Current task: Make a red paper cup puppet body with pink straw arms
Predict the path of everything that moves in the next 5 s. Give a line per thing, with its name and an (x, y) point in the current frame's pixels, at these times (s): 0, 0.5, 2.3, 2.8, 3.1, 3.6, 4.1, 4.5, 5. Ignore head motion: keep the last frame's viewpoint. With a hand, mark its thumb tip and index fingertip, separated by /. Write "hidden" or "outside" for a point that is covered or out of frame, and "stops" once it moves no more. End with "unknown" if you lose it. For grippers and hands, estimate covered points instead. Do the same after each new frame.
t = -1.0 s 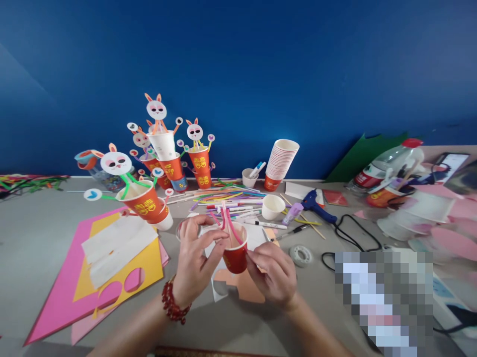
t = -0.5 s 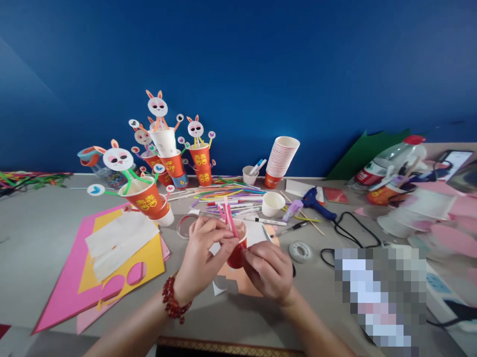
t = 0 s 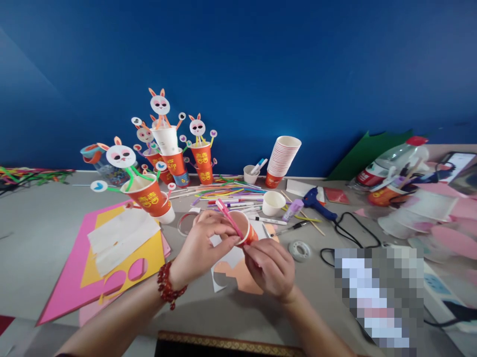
red paper cup with pink straws: (241, 233) (239, 235) (235, 238) (236, 242) (235, 243) (233, 243) (235, 235) (236, 235) (240, 250)
left hand: (238, 235)/(240, 238) (238, 237)/(239, 241) (233, 236)/(228, 243) (236, 236)/(229, 243) (238, 251)/(236, 244) (234, 242)/(234, 244) (237, 242)/(238, 249) (237, 243)/(241, 249) (241, 238)/(244, 244)

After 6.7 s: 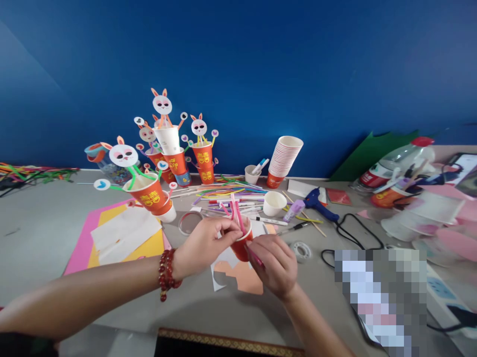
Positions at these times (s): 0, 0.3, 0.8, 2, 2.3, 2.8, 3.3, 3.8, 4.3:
red paper cup with pink straws: (241, 241) (242, 239) (241, 239) (240, 248) (241, 245) (238, 248) (240, 251) (243, 255) (240, 234)
left hand: (241, 230)/(242, 241) (239, 236)/(241, 242) (241, 239)/(243, 244) (243, 245)/(242, 249) (245, 242)/(244, 248) (239, 239)/(244, 247) (239, 239)/(247, 251) (239, 246)/(248, 253) (242, 252)/(252, 235)

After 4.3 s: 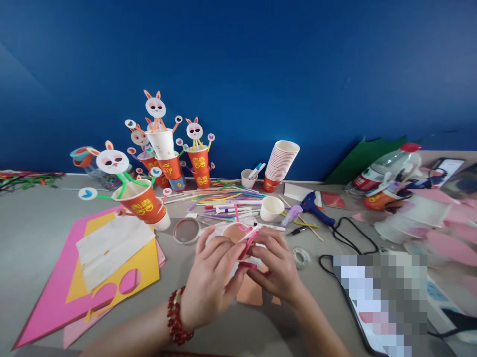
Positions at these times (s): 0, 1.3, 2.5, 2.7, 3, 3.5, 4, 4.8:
red paper cup with pink straws: (238, 244) (235, 247) (234, 252) (233, 248) (234, 250) (235, 251) (234, 250) (225, 242)
left hand: (241, 263)/(251, 245) (237, 264)/(232, 231) (244, 274)/(234, 238) (241, 271)/(231, 235) (243, 272)/(232, 237) (244, 274)/(233, 237) (243, 273)/(230, 236) (232, 256)/(221, 229)
right hand: (247, 259)/(245, 253) (244, 269)/(239, 251) (249, 266)/(252, 276) (248, 266)/(248, 268) (251, 265)/(252, 271) (250, 265)/(252, 272) (248, 264)/(250, 269) (256, 250)/(252, 236)

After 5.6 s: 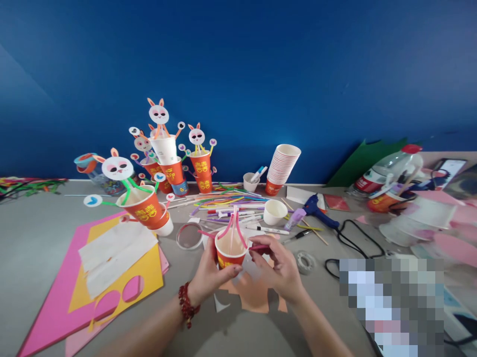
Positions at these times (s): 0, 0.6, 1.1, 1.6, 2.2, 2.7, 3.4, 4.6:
red paper cup with pink straws: (231, 251) (233, 252) (233, 252) (234, 254) (237, 261) (235, 272) (239, 279) (236, 269)
left hand: (240, 267)/(229, 236) (241, 264)/(230, 237) (242, 267)/(231, 238) (243, 266)/(233, 239) (200, 230)/(195, 223) (235, 234)/(235, 237) (240, 233)/(238, 236) (245, 229)/(240, 235)
right hand: (254, 251)/(249, 240) (256, 253)/(250, 251) (256, 252)/(252, 245) (256, 253)/(251, 249) (259, 257)/(255, 254) (257, 266)/(253, 267) (262, 269)/(257, 267) (257, 266)/(254, 268)

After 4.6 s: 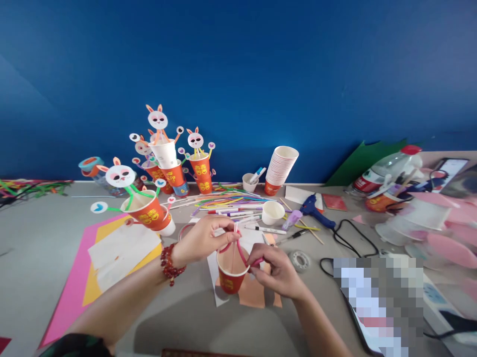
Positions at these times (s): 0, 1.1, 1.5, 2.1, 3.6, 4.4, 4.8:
red paper cup with pink straws: (233, 270) (235, 249) (233, 244) stops
blue hot glue gun: (314, 211) (314, 211) (314, 211) (314, 211) (351, 198) (286, 265) (280, 265)
left hand: (241, 233)/(237, 238) (239, 255)/(240, 258) (238, 253)/(237, 258) (234, 253)/(237, 259) (236, 253)/(236, 260) (234, 252)/(235, 257) (234, 252)/(234, 257)
right hand: (253, 267)/(249, 268) (248, 257)/(245, 257) (247, 260)/(242, 255) (247, 259)/(241, 258) (349, 189)/(333, 193) (278, 275)/(280, 281) (274, 275)/(281, 278)

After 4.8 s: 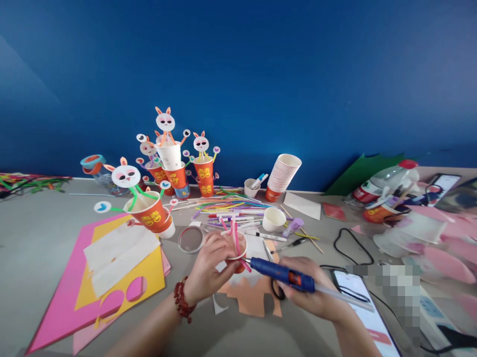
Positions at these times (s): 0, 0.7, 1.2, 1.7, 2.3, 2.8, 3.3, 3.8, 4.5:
blue hot glue gun: (283, 274) (284, 273) (283, 273) (284, 275) (301, 281) (326, 212) (314, 214) (317, 216) (317, 216)
left hand: (237, 259)/(237, 263) (236, 259)/(236, 263) (236, 259)/(236, 262) (236, 259)/(235, 262) (235, 257)/(236, 262) (238, 259)/(238, 265) (237, 260)/(236, 266) (240, 263)/(240, 267) (245, 269)/(244, 274)
right hand: (277, 283)/(283, 287) (278, 284)/(283, 288) (280, 286)/(284, 288) (279, 285)/(284, 287) (288, 288)/(295, 295) (322, 220)/(328, 215) (325, 221)/(321, 209) (256, 271)/(248, 254) (251, 271)/(249, 262)

